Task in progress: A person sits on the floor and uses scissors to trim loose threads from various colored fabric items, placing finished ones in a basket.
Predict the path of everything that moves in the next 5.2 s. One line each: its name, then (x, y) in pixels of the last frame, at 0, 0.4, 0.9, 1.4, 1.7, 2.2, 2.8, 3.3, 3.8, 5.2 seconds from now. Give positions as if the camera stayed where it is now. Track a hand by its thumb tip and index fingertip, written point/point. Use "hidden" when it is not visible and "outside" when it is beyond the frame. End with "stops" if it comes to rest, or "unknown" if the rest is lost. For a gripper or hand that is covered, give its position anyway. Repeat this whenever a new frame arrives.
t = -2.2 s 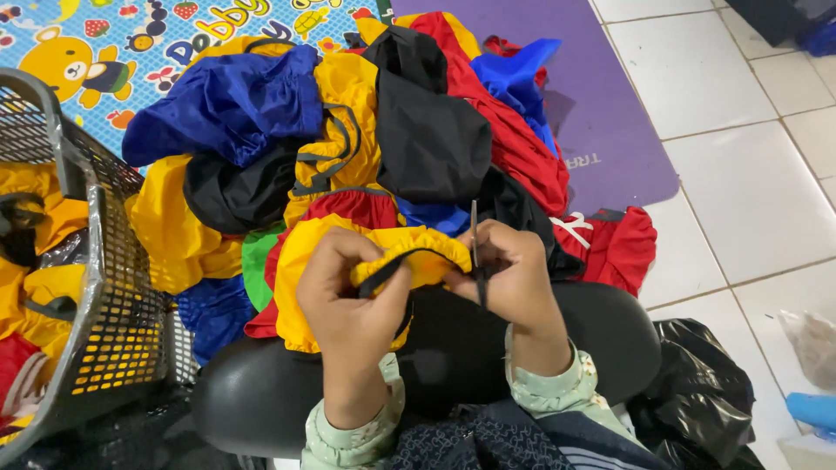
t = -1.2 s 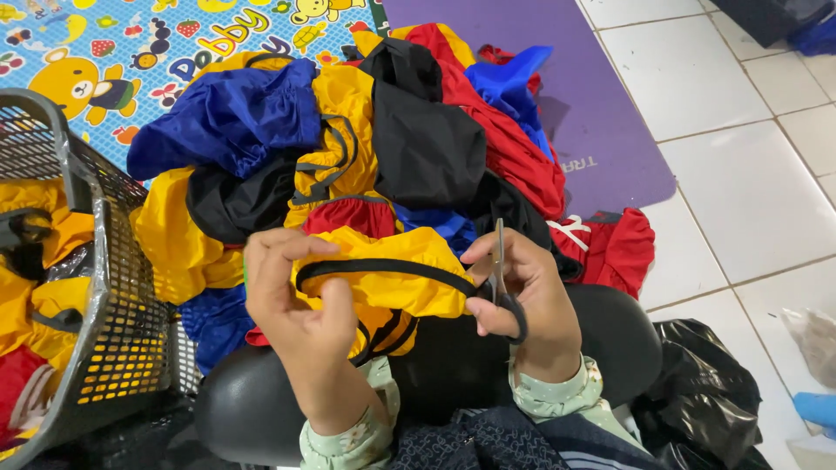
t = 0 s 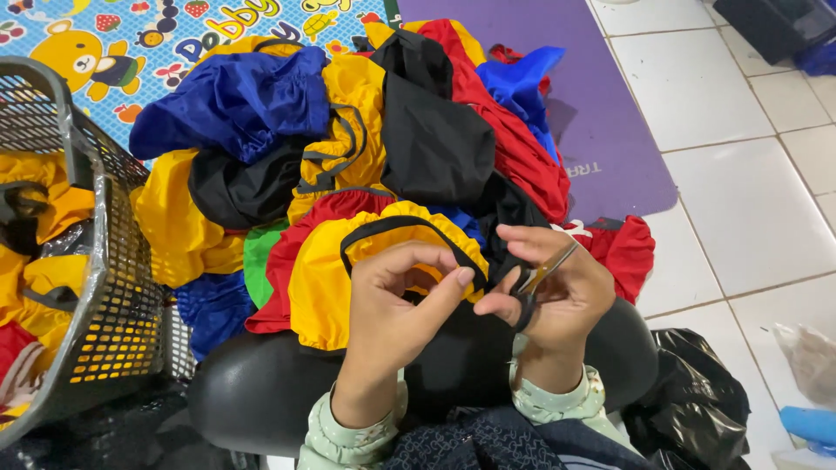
black-handled scissors: (533, 283) (534, 300) (556, 291) (755, 282) (573, 283) (484, 277) (491, 276) (664, 253) (471, 260) (574, 241)
yellow fabric cover with black trim: (372, 261) (377, 263) (377, 264) (364, 249) (365, 253) (365, 254) (362, 255) (362, 250) (372, 241) (381, 187)
left hand: (473, 274)/(464, 266) (480, 276)/(473, 269) (489, 285)/(486, 282) (430, 255)/(426, 252) (445, 260)/(441, 261) (445, 270)/(440, 261) (443, 268)/(437, 259) (427, 254)/(423, 255) (398, 244)/(398, 238) (406, 233)/(421, 222)
right hand: (474, 305)/(514, 252) (479, 276)/(519, 284) (510, 266)/(540, 278) (756, 265)/(756, 265) (537, 280)/(565, 256) (465, 271)/(485, 261) (485, 270)/(491, 263) (721, 276)/(664, 227) (429, 246)/(458, 247) (539, 252)/(548, 236)

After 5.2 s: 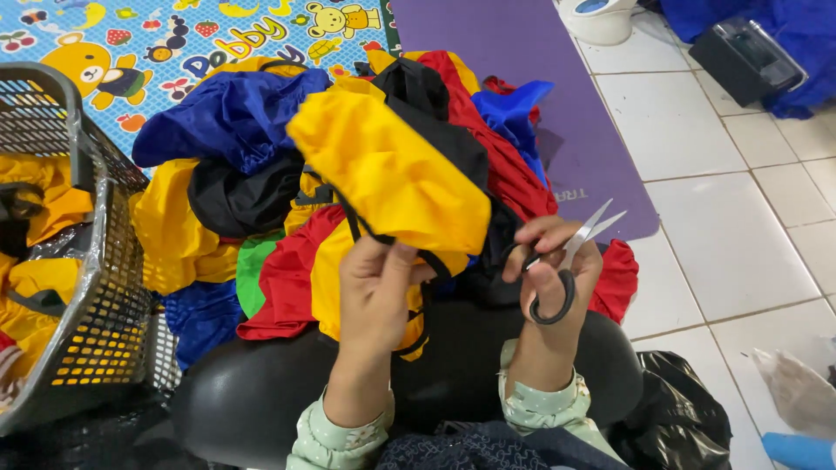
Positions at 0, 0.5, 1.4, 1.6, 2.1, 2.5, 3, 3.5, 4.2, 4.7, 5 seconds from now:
black-handled scissors: (567, 255) (468, 289) (562, 299) (553, 303) (494, 339) (437, 327) (478, 356) (455, 327) (480, 332) (499, 314) (518, 316)
yellow fabric cover with black trim: (389, 196) (345, 217) (396, 253) (422, 256) (355, 292) (328, 307) (321, 311) (371, 292) (367, 297) (392, 271) (413, 270)
left hand: (410, 240)/(425, 230) (330, 235)/(364, 202) (509, 297)/(512, 303) (496, 303)/(498, 313) (441, 330)/(432, 332) (393, 342)/(393, 342) (403, 339)/(403, 339) (404, 318)/(399, 328) (430, 322)/(426, 336) (439, 293)/(435, 306) (470, 302)/(459, 313)
right hand: (534, 264)/(543, 250) (424, 275)/(459, 250) (514, 314)/(541, 286) (505, 312)/(526, 288) (449, 324)/(471, 310) (415, 340)/(432, 319) (428, 390)/(485, 342) (465, 316)/(497, 319) (512, 309)/(510, 327) (495, 313)/(518, 309) (513, 318)/(539, 312)

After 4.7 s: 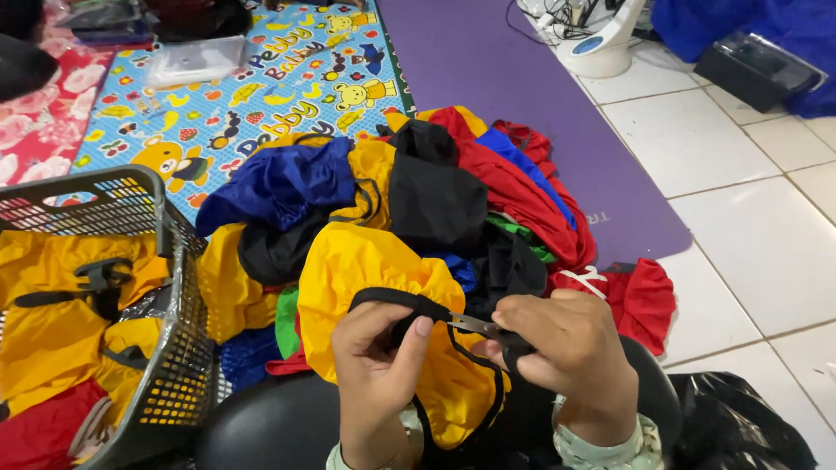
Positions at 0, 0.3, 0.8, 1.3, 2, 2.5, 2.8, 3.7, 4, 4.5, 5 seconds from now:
black-handled scissors: (489, 329) (505, 329) (505, 327) (509, 329) (510, 331) (508, 336) (514, 333) (508, 331) (509, 318) (520, 306) (523, 321)
yellow fabric cover with black trim: (392, 298) (411, 297) (414, 300) (412, 300) (408, 308) (399, 316) (401, 319) (412, 312) (418, 310) (441, 332) (455, 330)
left hand: (431, 313)/(431, 325) (459, 319)/(453, 330) (462, 322)/(457, 325) (468, 320)/(462, 322) (472, 320)/(469, 321) (474, 327)/(474, 319) (479, 326)/(478, 323) (484, 325)/(482, 330) (487, 322)/(486, 326) (466, 403)/(467, 394) (466, 374)/(449, 359)
right hand: (484, 328)/(505, 324) (500, 332)/(523, 325) (514, 322)/(526, 321) (494, 339)/(526, 327) (490, 346)/(524, 331) (545, 339)/(530, 334) (513, 332)/(549, 355) (529, 329)/(527, 330) (479, 331)/(511, 314) (502, 312)/(515, 298) (493, 324)/(515, 310)

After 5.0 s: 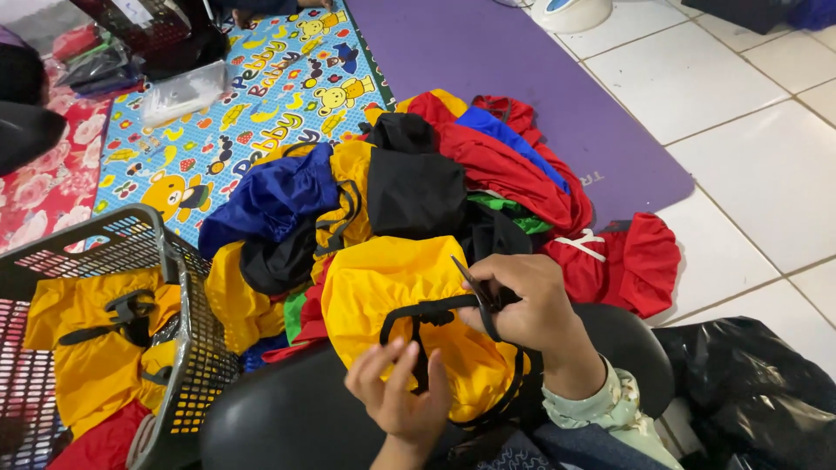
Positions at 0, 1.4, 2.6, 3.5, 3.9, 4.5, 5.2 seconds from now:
black-handled scissors: (479, 295) (515, 221) (503, 267) (596, 210) (640, 216) (613, 229) (566, 312)
yellow fabric cover with black trim: (415, 313) (440, 321) (401, 286) (416, 266) (421, 244) (442, 248) (459, 268)
left hand: (441, 353)/(420, 341) (413, 309)/(423, 264) (446, 289)/(410, 241) (338, 279)/(344, 277) (247, 281)/(248, 268) (422, 295)/(410, 322) (432, 280)/(432, 253)
right hand: (453, 302)/(468, 286) (480, 228)/(492, 217) (472, 259)/(488, 243) (562, 207)/(578, 197) (590, 191)/(628, 200) (577, 217)/(598, 213) (525, 361)/(558, 277)

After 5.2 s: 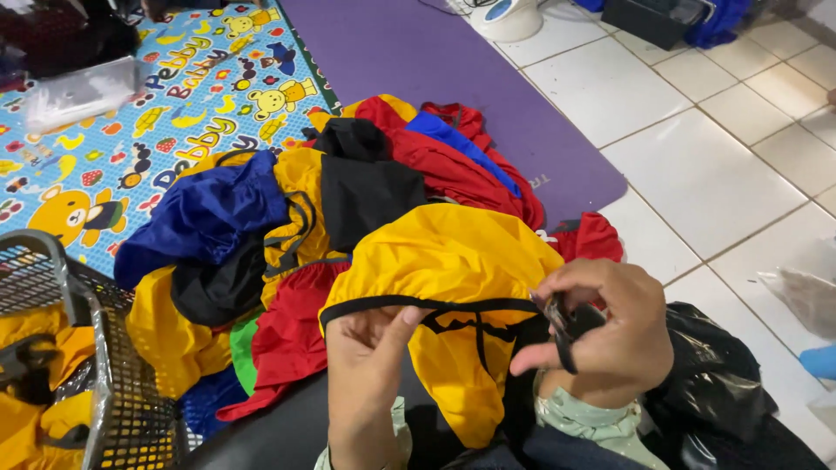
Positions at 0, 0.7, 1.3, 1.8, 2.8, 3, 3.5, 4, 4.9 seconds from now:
black-handled scissors: (559, 326) (477, 325) (460, 325) (454, 330) (466, 330) (462, 334) (462, 332) (499, 329) (556, 257)
yellow fabric cover with black trim: (444, 287) (415, 289) (404, 293) (398, 294) (403, 293) (403, 295) (403, 302) (402, 305) (371, 288)
left hand: (417, 303)/(414, 273) (425, 321)/(420, 330) (416, 329)/(400, 321) (408, 329)/(384, 306) (409, 327)/(383, 312) (412, 329)/(384, 325) (417, 330)/(396, 314) (421, 325)/(392, 323) (272, 317)/(261, 305)
right hand: (521, 381)/(548, 290) (454, 350)/(500, 320) (470, 311)/(484, 315) (440, 340)/(475, 323) (447, 386)/(482, 323) (437, 369)/(480, 328) (445, 334)/(486, 328) (449, 380)/(493, 319) (525, 242)/(568, 238)

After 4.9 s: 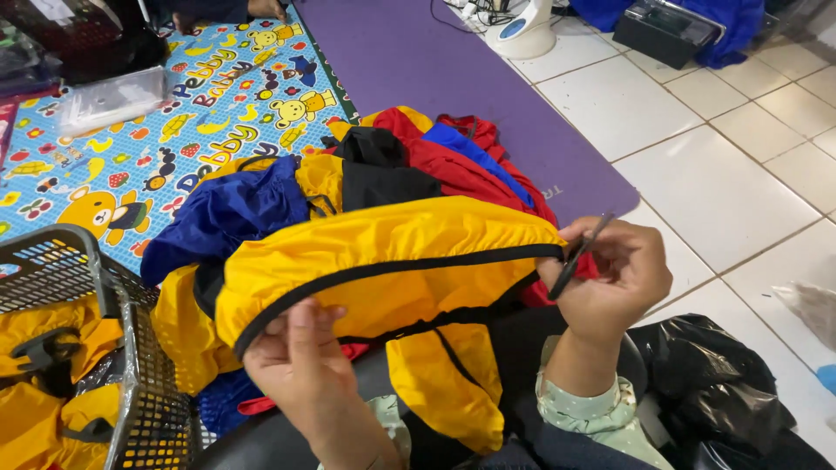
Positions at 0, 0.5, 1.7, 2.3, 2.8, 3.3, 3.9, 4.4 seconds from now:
black-handled scissors: (577, 255) (517, 316) (572, 280) (541, 299) (553, 244) (525, 231) (569, 217) (523, 221)
yellow fabric cover with black trim: (398, 281) (432, 328) (458, 281) (458, 270) (476, 303) (485, 332) (477, 326) (452, 324)
left hand: (302, 307)/(292, 295) (503, 373)/(468, 327) (332, 310)/(300, 302) (458, 321)/(469, 300) (402, 303)/(409, 278) (392, 337)/(371, 353) (408, 333)/(427, 314) (438, 343)/(441, 333)
right hand: (546, 241)/(590, 236) (492, 307)/(517, 288) (537, 279)/(563, 258) (506, 291)/(536, 271) (522, 267)/(539, 241) (512, 258)/(500, 206) (547, 245)/(548, 190) (491, 227)/(509, 185)

